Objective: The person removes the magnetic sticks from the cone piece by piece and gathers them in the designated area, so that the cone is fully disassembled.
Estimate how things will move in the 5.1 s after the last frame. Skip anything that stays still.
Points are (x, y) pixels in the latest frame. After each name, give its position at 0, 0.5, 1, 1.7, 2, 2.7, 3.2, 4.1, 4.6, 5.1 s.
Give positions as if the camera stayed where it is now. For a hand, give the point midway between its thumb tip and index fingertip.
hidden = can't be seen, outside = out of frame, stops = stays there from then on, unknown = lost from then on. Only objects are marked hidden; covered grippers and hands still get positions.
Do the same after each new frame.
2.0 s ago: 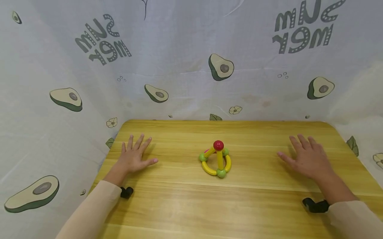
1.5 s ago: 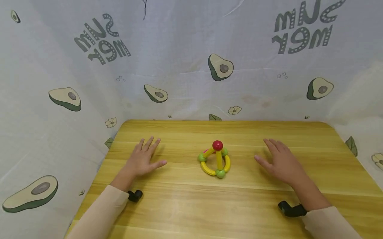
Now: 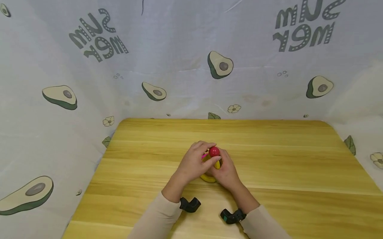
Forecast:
red ball: (214, 152) (216, 151) (215, 151) (213, 150) (209, 147) (182, 147) (182, 148) (181, 150) stops
left hand: (225, 152) (226, 152) (225, 151) (223, 149) (219, 146) (191, 145) stops

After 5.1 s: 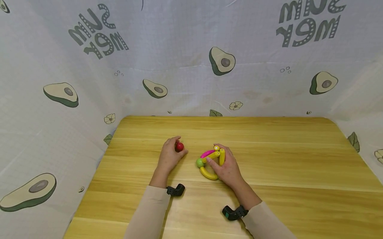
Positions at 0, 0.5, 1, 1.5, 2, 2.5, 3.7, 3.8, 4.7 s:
straight yellow stick: (212, 157) (212, 157) (212, 157) (192, 158) (190, 162) (180, 169) (180, 169) (180, 169) (193, 164)
straight yellow stick: (222, 158) (222, 157) (222, 157) (224, 157) (224, 157) (224, 155) (229, 201) (229, 201) (236, 199)
straight yellow stick: (216, 148) (216, 148) (216, 148) (216, 148) (216, 148) (216, 148) (219, 148) (219, 148) (182, 144)
curved pink stick: (207, 153) (207, 153) (207, 153) (207, 153) (207, 153) (207, 153) (207, 153) (207, 153) (218, 156)
curved yellow stick: hidden hidden hidden hidden hidden hidden (227, 173) (227, 173) (235, 172)
left hand: (190, 145) (201, 145) (221, 158) (201, 161) (202, 164) (219, 157) (228, 150) (228, 151) (189, 146)
right hand: (217, 152) (218, 154) (222, 154) (223, 154) (223, 154) (226, 151) (228, 158) (226, 159) (235, 157)

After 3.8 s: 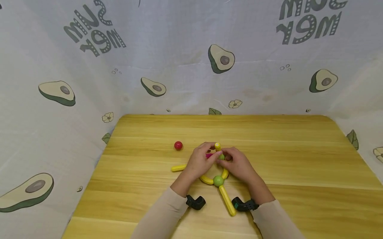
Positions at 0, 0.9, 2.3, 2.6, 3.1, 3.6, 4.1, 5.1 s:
straight yellow stick: (180, 168) (192, 163) (195, 164) (195, 167) (195, 167) (195, 167) (196, 168) (174, 163)
straight yellow stick: (227, 200) (235, 199) (239, 198) (241, 200) (239, 196) stops
straight yellow stick: (218, 147) (180, 144) (175, 157) stops
green ball: (218, 181) (226, 179) (230, 179) stops
green ball: (221, 157) (229, 156) (232, 156) stops
curved pink stick: (209, 155) (217, 155) stops
curved yellow stick: (206, 179) (212, 176) (216, 176) stops
curved yellow stick: (226, 173) (234, 171) (238, 171) (238, 171) (239, 173) hidden hidden hidden
left hand: (227, 150) (188, 145) (181, 158) (181, 158) (180, 157) (196, 160) (200, 172) (176, 166)
right hand: (225, 158) (234, 156) (237, 155) (237, 156) (237, 155) (219, 165) (216, 167) (218, 165)

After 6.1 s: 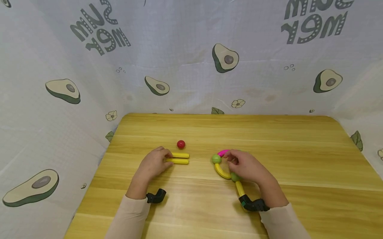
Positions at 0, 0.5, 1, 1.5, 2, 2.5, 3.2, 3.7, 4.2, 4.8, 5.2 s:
straight yellow stick: (241, 191) (236, 198) (208, 175) (206, 170) (200, 165) (183, 167) stops
green ball: (216, 159) (215, 159) (225, 148) (230, 144) (232, 142) (237, 142) (237, 141) (234, 142) (225, 151) (224, 157) (226, 159)
green ball: (235, 177) (232, 177) (219, 166) (220, 162) (224, 159) (228, 158) (228, 158) (227, 159) (228, 174) (224, 180) (224, 184)
green ball: (238, 155) (238, 155) hidden hidden hidden hidden hidden hidden hidden (245, 172) (246, 177)
curved pink stick: (223, 153) (226, 153) (235, 151) (240, 149) (243, 147) (247, 146) (247, 146) (245, 146) (237, 153) (234, 158) (238, 161)
curved yellow stick: (221, 172) (219, 172) (217, 156) (220, 150) (223, 149) (228, 147) (228, 147) (225, 148) (221, 163) (219, 173) (220, 172)
left hand: (179, 162) (200, 170) (215, 178) (211, 173) (204, 168) (185, 169) (180, 170) (187, 167) (219, 166) (232, 158) (235, 160)
right hand: (233, 164) (236, 179) (226, 169) (227, 163) (231, 162) (236, 160) (235, 160) (234, 161) (233, 171) (242, 162) (240, 164)

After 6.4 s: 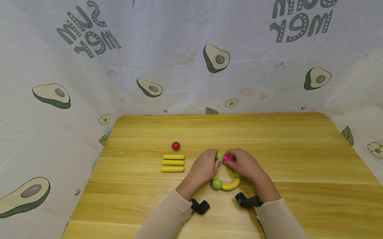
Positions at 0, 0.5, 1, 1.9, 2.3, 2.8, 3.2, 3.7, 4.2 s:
green ball: (220, 156) (211, 147) (169, 139) (166, 147) stops
left hand: (227, 157) (218, 147) (178, 138) (173, 147) (174, 146) (173, 145) (173, 143) (226, 162) (243, 178)

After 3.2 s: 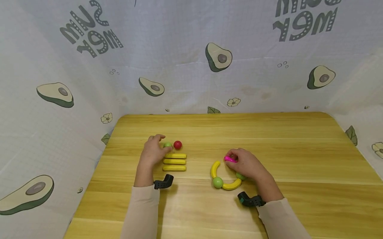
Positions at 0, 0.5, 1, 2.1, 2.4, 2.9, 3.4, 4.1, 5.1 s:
green ball: (218, 183) (215, 181) hidden hidden hidden hidden hidden (218, 160) (219, 159)
green ball: (240, 177) (239, 175) (237, 175) (235, 178) (236, 180) (236, 187) (234, 190) (218, 184) (223, 186)
curved pink stick: (230, 159) (231, 157) (235, 159) (263, 149) stops
curved yellow stick: (214, 169) (213, 163) (214, 162) (213, 160) (214, 161) (220, 163) (221, 164) (229, 160) (231, 159)
curved yellow stick: (233, 186) (230, 185) (231, 180) (229, 182) (228, 183) hidden hidden hidden (217, 173)
left hand: (175, 142) (228, 161) (244, 177) (244, 180) (244, 182) (248, 191) (245, 194) (227, 161) (228, 161)
right hand: (233, 162) (236, 160) (240, 160) (270, 154) (270, 155) (252, 152) (230, 167) (239, 166) (240, 162)

